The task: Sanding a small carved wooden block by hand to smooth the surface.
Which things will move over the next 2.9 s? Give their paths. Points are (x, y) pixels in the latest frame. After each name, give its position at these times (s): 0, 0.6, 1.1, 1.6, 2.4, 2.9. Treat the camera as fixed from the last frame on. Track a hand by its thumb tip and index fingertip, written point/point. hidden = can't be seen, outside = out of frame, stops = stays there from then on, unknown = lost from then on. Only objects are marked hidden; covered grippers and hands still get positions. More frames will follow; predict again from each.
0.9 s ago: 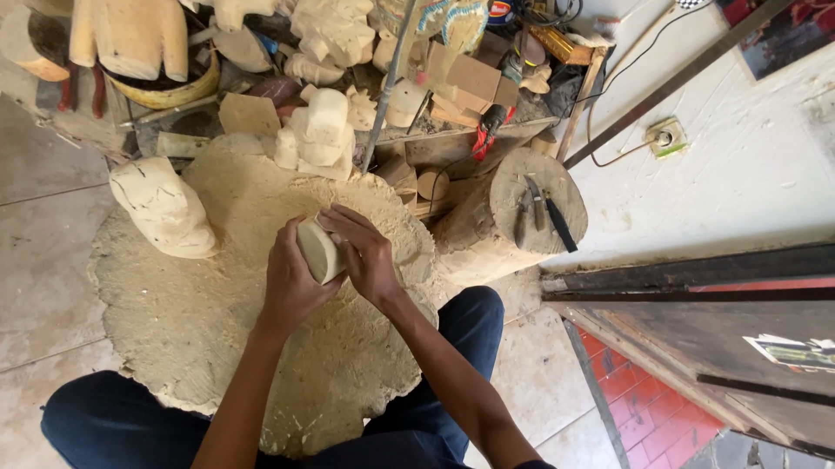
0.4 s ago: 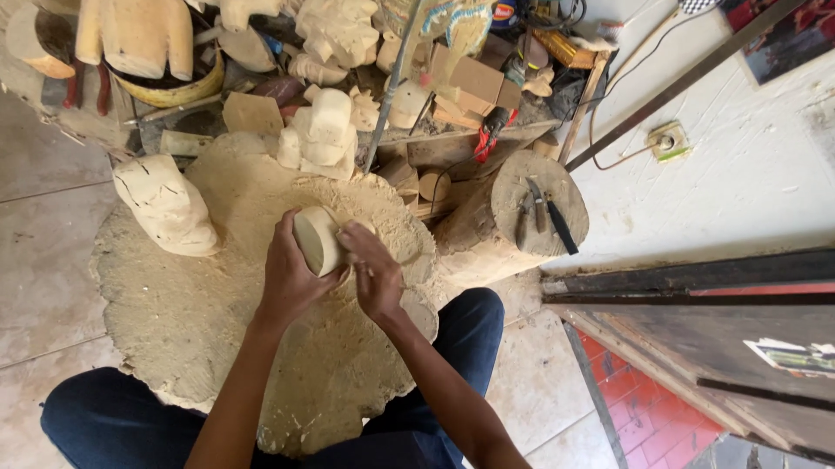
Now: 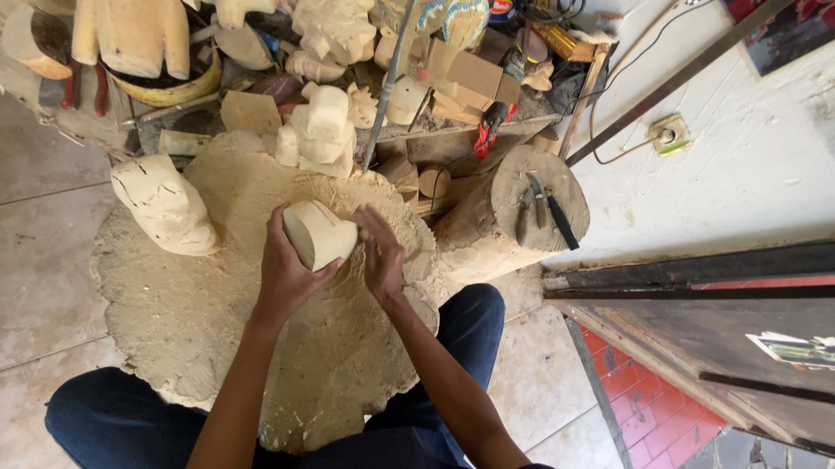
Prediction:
small pale carved wooden block: (320, 234) (311, 233) (318, 241) (321, 237) (316, 216) (320, 211)
small piece of sandpaper: (361, 234) (355, 234) (338, 229) (319, 227) (356, 206) (343, 197)
left hand: (342, 264)/(288, 201) (338, 261)/(273, 204) (337, 262)/(302, 216) (335, 264)/(307, 221) (301, 252)/(325, 179) (341, 255)/(333, 153)
right hand: (363, 232)/(355, 216) (357, 232)/(347, 220) (336, 233)/(319, 228) (325, 251)/(316, 243) (369, 217)/(352, 200) (349, 213)/(340, 193)

